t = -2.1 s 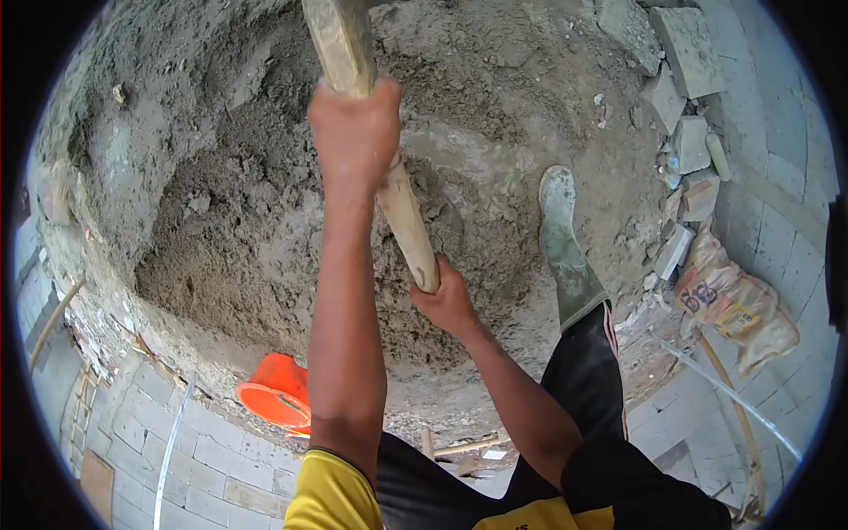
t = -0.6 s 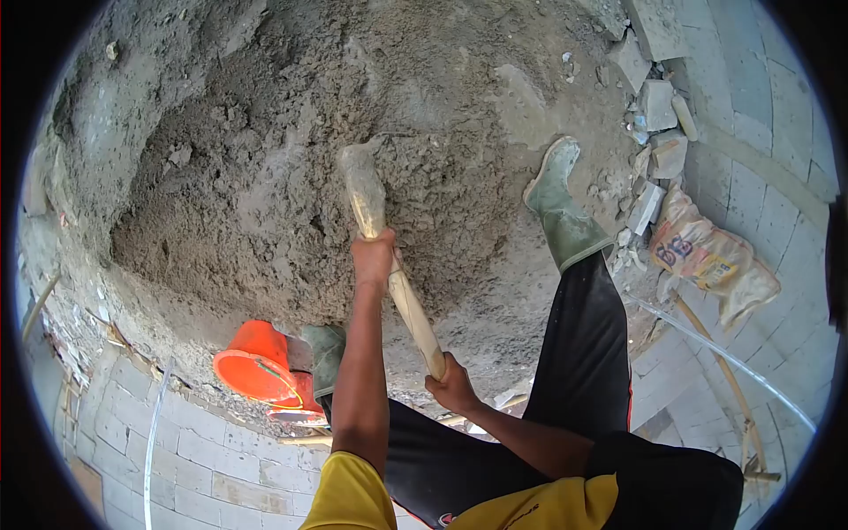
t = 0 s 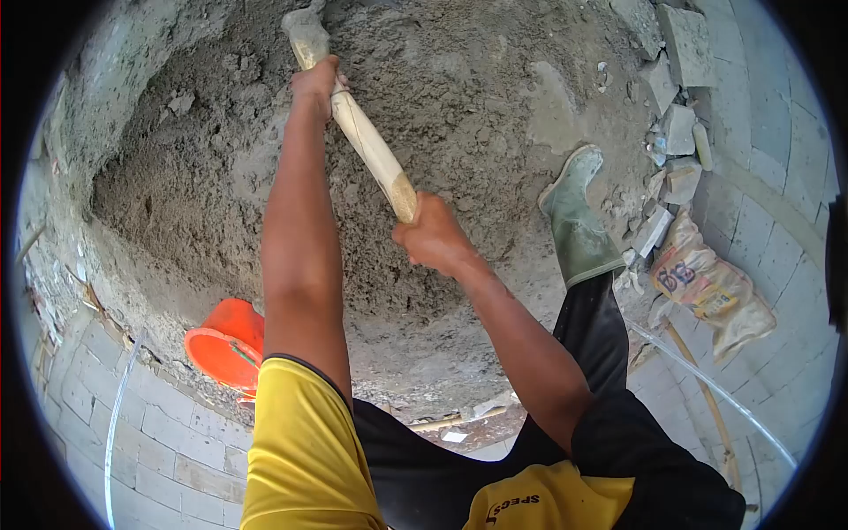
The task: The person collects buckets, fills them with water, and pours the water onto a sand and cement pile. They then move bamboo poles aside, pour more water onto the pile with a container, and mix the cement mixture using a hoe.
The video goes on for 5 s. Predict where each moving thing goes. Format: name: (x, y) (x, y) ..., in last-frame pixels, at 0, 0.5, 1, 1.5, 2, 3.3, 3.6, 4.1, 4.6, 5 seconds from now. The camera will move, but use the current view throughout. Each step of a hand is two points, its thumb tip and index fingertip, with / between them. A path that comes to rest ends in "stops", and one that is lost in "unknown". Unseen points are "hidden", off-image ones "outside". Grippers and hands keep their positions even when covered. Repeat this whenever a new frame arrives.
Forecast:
wooden-handled hoe: (339, 101) (272, 366) (415, 311) (335, 271) (223, 386) (317, 336) (259, 312) (363, 348) (271, 229) (347, 376)
left hand: (336, 56)/(336, 65) (317, 375)/(302, 365) (426, 300)/(429, 303) (325, 235)/(328, 238) (211, 370)/(218, 374) (300, 354)/(300, 347) (246, 280)/(249, 282) (362, 346)/(356, 348) (258, 186)/(261, 188) (358, 377)/(341, 371)
right hand: (399, 229)/(406, 218) (464, 380)/(473, 360) (502, 432)/(501, 422) (436, 361)/(435, 345) (393, 391)/(392, 373) (477, 406)/(476, 389) (351, 371)/(357, 353) (575, 329)/(565, 311) (364, 329)/(371, 309) (510, 381)/(512, 369)

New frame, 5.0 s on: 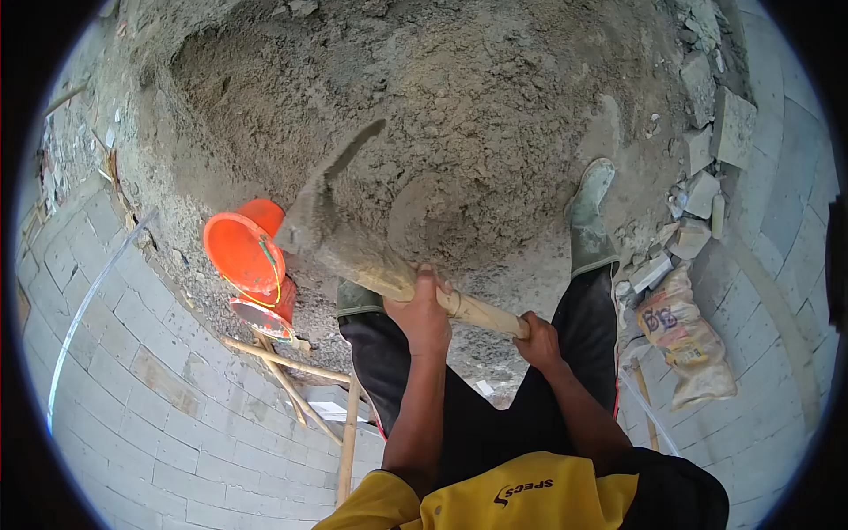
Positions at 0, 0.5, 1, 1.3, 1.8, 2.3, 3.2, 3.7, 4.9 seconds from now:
wooden-handled hoe: (391, 278) (438, 231) (343, 226) (462, 148) (403, 246) (443, 190) (480, 241) outside (456, 275)
left hand: (426, 265)/(409, 259) (441, 194)/(439, 196) (496, 199)/(463, 202) (471, 106)/(459, 111) (447, 232)/(429, 228) (449, 157)/(445, 164) (486, 213)/(482, 217) (637, 21)/outside (444, 247)/(445, 250)
right hand: (515, 333)/(520, 323) (477, 357)/(482, 346) (549, 249)/(555, 236) (452, 281)/(453, 276) (518, 347)/(526, 332) (471, 319)/(473, 310) (479, 385)/(485, 378) (522, 194)/(522, 186) (571, 363)/(570, 346)

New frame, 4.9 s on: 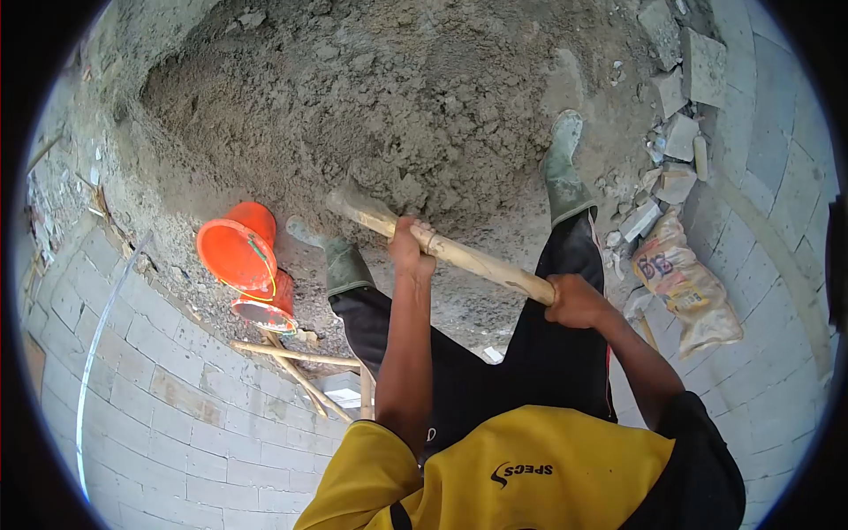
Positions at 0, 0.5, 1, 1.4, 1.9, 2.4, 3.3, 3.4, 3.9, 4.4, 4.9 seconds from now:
wooden-handled hoe: (424, 238) (194, 228) (440, 258) (245, 329) (424, 217) (269, 356) (228, 218) (354, 174) (320, 275) (251, 309) (231, 157)
left hand: (411, 215)/(413, 218) (149, 212)/(162, 218) (425, 233)/(426, 240) (265, 293)/(272, 298) (424, 183)/(427, 189) (262, 304)/(268, 304) (208, 204)/(215, 204) (343, 149)/(343, 157) (334, 217)/(332, 222) (250, 301)/(248, 301) (202, 128)/(205, 132)
right hand: (548, 311)/(546, 294) (342, 233)/(343, 221) (549, 320)/(554, 304) (446, 249)/(434, 228) (465, 309)/(477, 299) (313, 466)/(316, 417) (346, 244)/(343, 223) (435, 250)/(443, 230) (323, 405)/(348, 343) (371, 280)/(354, 258) (351, 223)/(351, 191)

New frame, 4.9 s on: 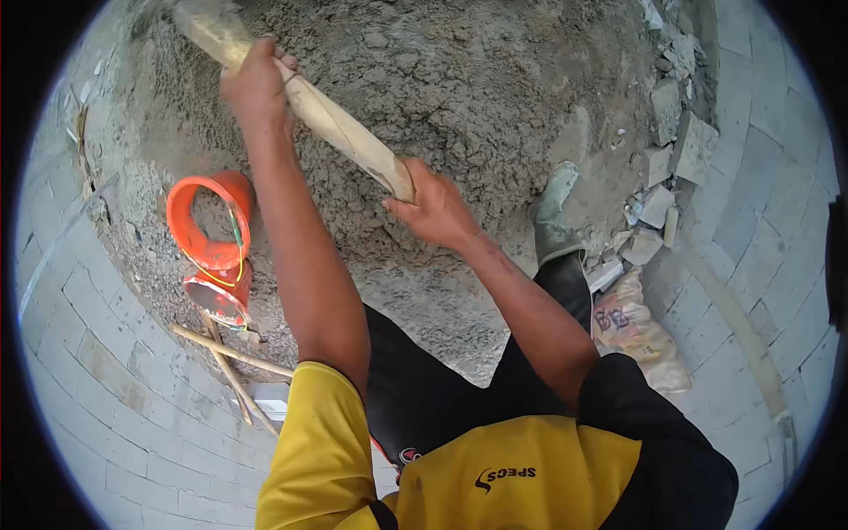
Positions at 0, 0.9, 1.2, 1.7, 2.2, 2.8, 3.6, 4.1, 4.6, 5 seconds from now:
wooden-handled hoe: (289, 87) (231, 341) (196, 346) (347, 200) (225, 233) (299, 219) (228, 195) (444, 261) (266, 165) (443, 254)
left hand: (275, 37)/(273, 45) (225, 303)/(228, 302) (195, 328)/(192, 331) (340, 179)/(340, 181) (218, 207)/(226, 209) (320, 203)/(311, 201) (232, 170)/(243, 179) (438, 244)/(435, 247) (256, 130)/(263, 142) (433, 229)/(432, 231)
right hand: (389, 211)/(396, 177) (368, 447)/(351, 390) (336, 285)/(312, 266) (439, 276)/(442, 257) (379, 271)/(379, 254) (437, 290)/(440, 275) (369, 246)/(371, 231) (558, 296)/(556, 283) (395, 235)/(398, 218) (532, 341)/(537, 324)

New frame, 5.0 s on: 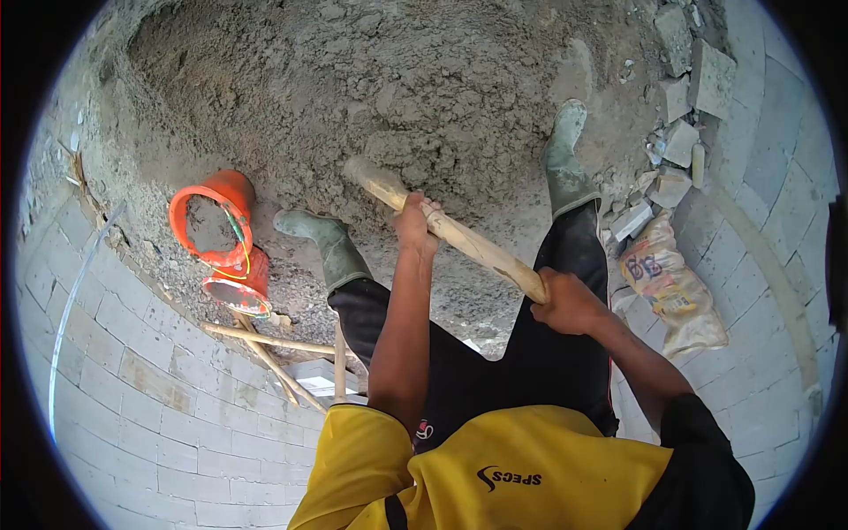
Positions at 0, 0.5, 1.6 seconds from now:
wooden-handled hoe: (431, 219) (168, 229) (236, 394)
left hand: (420, 192)/(420, 194) (174, 178)/(196, 183) (229, 366)/(234, 365)
right hand: (536, 308)/(543, 287) (398, 193)/(393, 171) (289, 464)/(286, 424)

